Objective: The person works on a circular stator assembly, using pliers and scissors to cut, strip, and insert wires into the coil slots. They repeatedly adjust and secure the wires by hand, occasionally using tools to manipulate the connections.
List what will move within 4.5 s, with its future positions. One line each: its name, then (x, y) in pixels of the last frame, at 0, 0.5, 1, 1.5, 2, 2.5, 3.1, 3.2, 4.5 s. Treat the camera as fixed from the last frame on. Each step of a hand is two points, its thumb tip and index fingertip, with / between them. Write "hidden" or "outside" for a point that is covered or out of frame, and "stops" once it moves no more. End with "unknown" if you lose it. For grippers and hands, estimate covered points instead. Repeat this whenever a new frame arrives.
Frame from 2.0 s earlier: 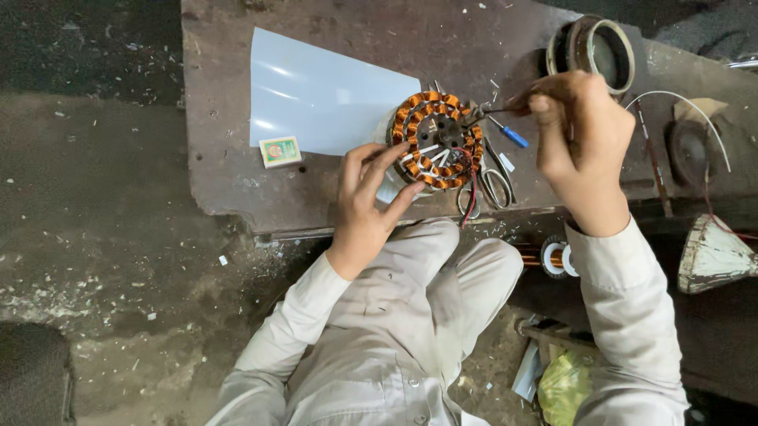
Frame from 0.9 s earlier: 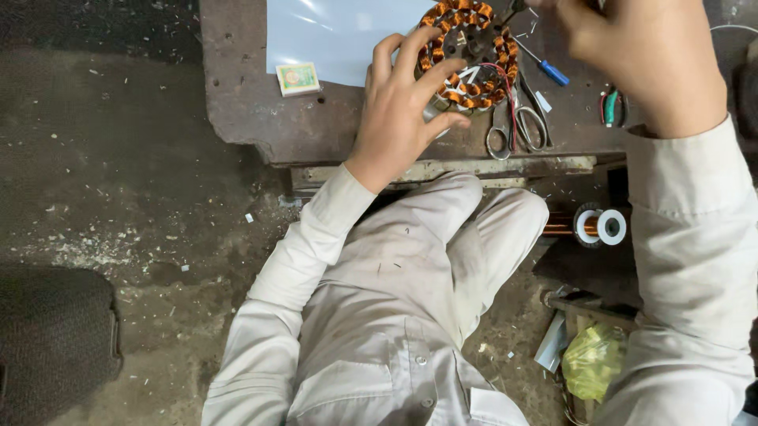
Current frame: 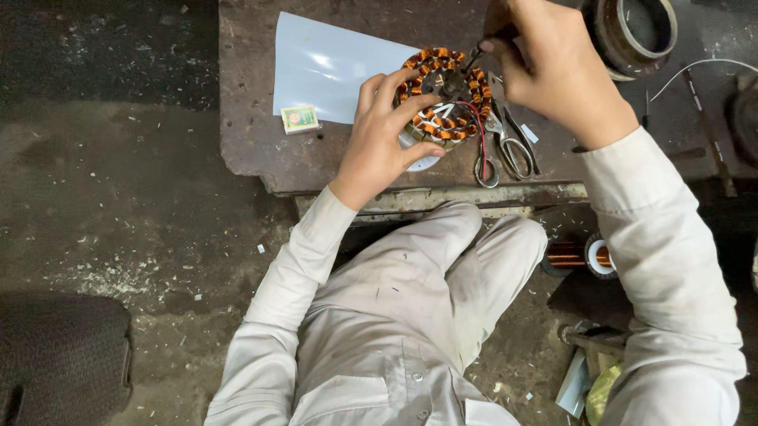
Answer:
thin dark wire: (481, 50) (553, 34) (462, 145) (562, 86) (546, 47) (532, 55) (533, 42) (526, 45) (496, 44)
left hand: (440, 155)/(435, 100) (448, 128)/(432, 68) (395, 103)/(402, 92) (338, 87)/(347, 78) (359, 96)/(370, 88) (359, 98)/(371, 92) (423, 75)/(428, 54) (456, 66)/(464, 39) (478, 59)/(479, 31)
right hand: (499, 44)/(502, 24) (580, 33)/(629, 32) (477, 162)/(487, 156) (601, 112)/(610, 105) (603, 59)/(608, 52) (576, 60)/(579, 50) (588, 69)/(585, 47) (587, 66)/(584, 46) (528, 60)/(528, 42)

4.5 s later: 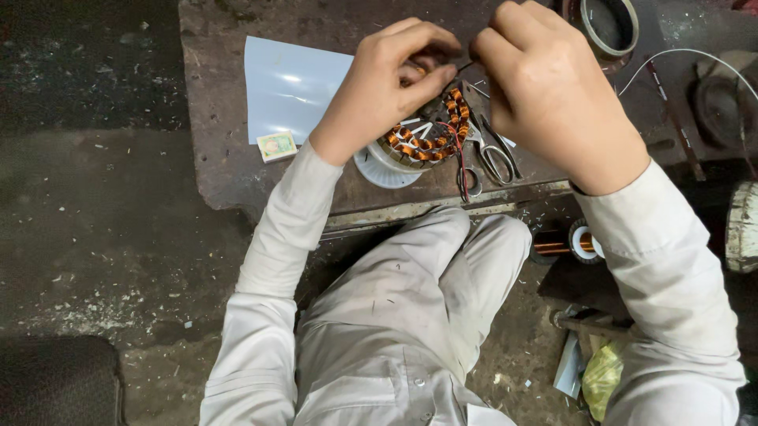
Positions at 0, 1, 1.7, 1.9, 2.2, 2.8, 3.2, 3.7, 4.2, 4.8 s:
copper-wound stator: (429, 128) (423, 117) (423, 117) (423, 118) (423, 118) (421, 117) (421, 118) (423, 114) (419, 113) (421, 103)
thin dark wire: (464, 66) (457, 74) (463, 72) (462, 68) (454, 77) (450, 79) (458, 70) (460, 64) (464, 56) hidden
left hand: (448, 80)/(446, 53) (427, 174)/(413, 128) (430, 173)/(414, 129) (430, 174)/(413, 129) (431, 174)/(413, 129) (430, 171)/(411, 126) (427, 172)/(411, 127) (420, 169)/(409, 119) (419, 162)/(405, 115) (421, 143)/(402, 94)
right hand: (497, 82)/(495, 67) (467, 76)/(475, 66) (477, 72)/(488, 62) (478, 75)/(482, 60) (466, 75)/(470, 62) (468, 78)/(468, 64) (484, 67)/(487, 52) (481, 59)/(482, 43) (494, 53)/(491, 36) (452, 68)/(448, 40)

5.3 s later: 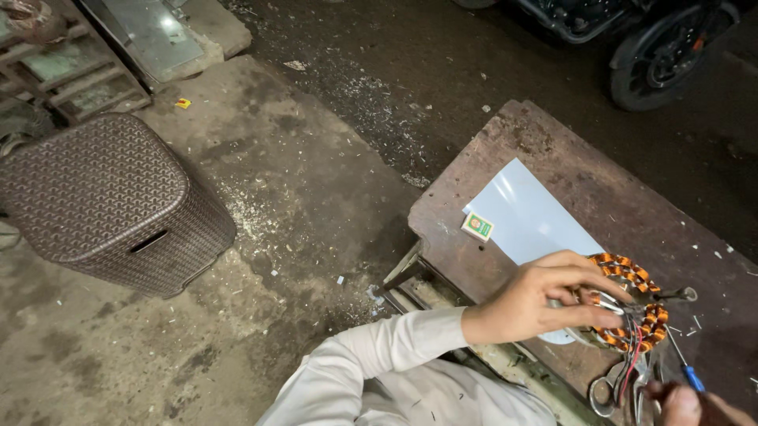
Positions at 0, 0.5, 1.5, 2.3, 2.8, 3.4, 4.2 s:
thin dark wire: hidden hidden (726, 394) outside outside outside (617, 394)
left hand: (601, 323)/(615, 303) (598, 377)/(612, 372) (651, 373)/(673, 327) outside outside outside (632, 331)/(628, 323)
right hand: (655, 379)/(650, 376) (592, 381)/(607, 379) (753, 420)/outside outside outside outside (636, 413)/(660, 414)

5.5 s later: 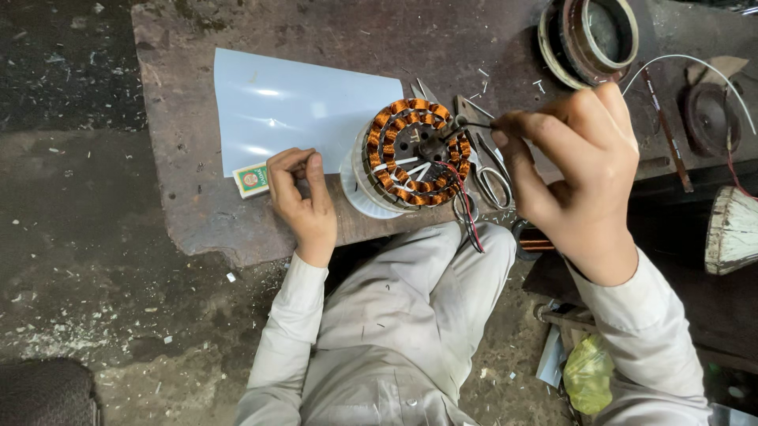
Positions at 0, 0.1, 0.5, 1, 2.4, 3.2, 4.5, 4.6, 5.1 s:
thin dark wire: (478, 125) (473, 123) (478, 123) (477, 127) (466, 118) (467, 115) (467, 115) (459, 118) (460, 114)
left hand: (316, 157)/(309, 156) (316, 156)/(310, 156) (317, 156)/(311, 155) (321, 156)/(315, 155) (434, 199)/(412, 160) (425, 193)/(409, 160) (421, 194)/(409, 163) (421, 195)/(408, 164) (406, 157)/(403, 148)
right hand: (507, 134)/(507, 125) (499, 132)/(500, 122) (500, 133)/(512, 115) (487, 145)/(488, 123) (503, 135)/(500, 129) (492, 125)/(494, 114) (482, 128)/(480, 103) (477, 132)/(472, 106) (477, 125)/(471, 98)

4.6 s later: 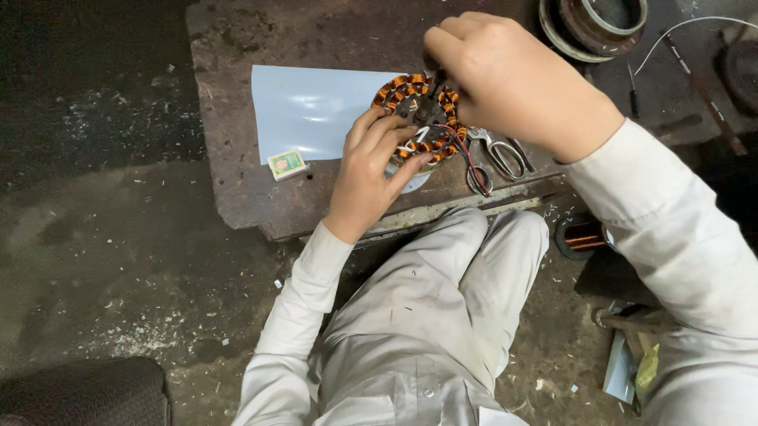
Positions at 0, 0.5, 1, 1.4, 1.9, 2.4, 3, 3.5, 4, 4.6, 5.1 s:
copper-wound stator: (418, 120) (420, 119) (419, 118) (418, 123) (418, 141) (411, 120) stops
thin dark wire: (442, 76) (440, 70) (438, 73) (429, 71) (410, 105) (396, 131) (398, 143) (405, 142) (408, 144) (411, 129) (402, 132)
red and black lead wires: (465, 153) (465, 153) (465, 153) (465, 153) (465, 153) (465, 153) (416, 127) (409, 136) (433, 134) (425, 129) (422, 129)
left hand: (425, 159)/(411, 133) (408, 126)/(404, 118) (411, 126)/(403, 110) (409, 137)/(402, 113) (404, 148)/(402, 127) (391, 138)/(379, 124) (386, 142)/(376, 137) (395, 149)/(385, 144) (398, 151)/(395, 140) (388, 143)/(401, 123) (390, 131)/(389, 135)
right hand: (461, 88)/(450, 61) (458, 79)/(446, 53) (460, 83)/(441, 52) (449, 81)/(430, 48) (395, 96)/(382, 57) (496, 129)/(471, 111) (427, 140)/(429, 136) (417, 146)/(418, 137) (414, 160)/(417, 144) (407, 143)/(411, 132) (411, 145)/(415, 129)

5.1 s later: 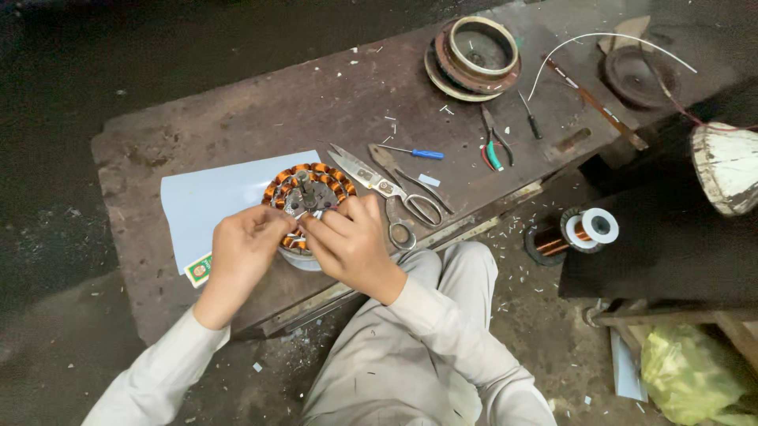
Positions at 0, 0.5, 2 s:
left hand: (290, 219)/(292, 221) (269, 245)/(288, 216) (267, 235)/(291, 210)

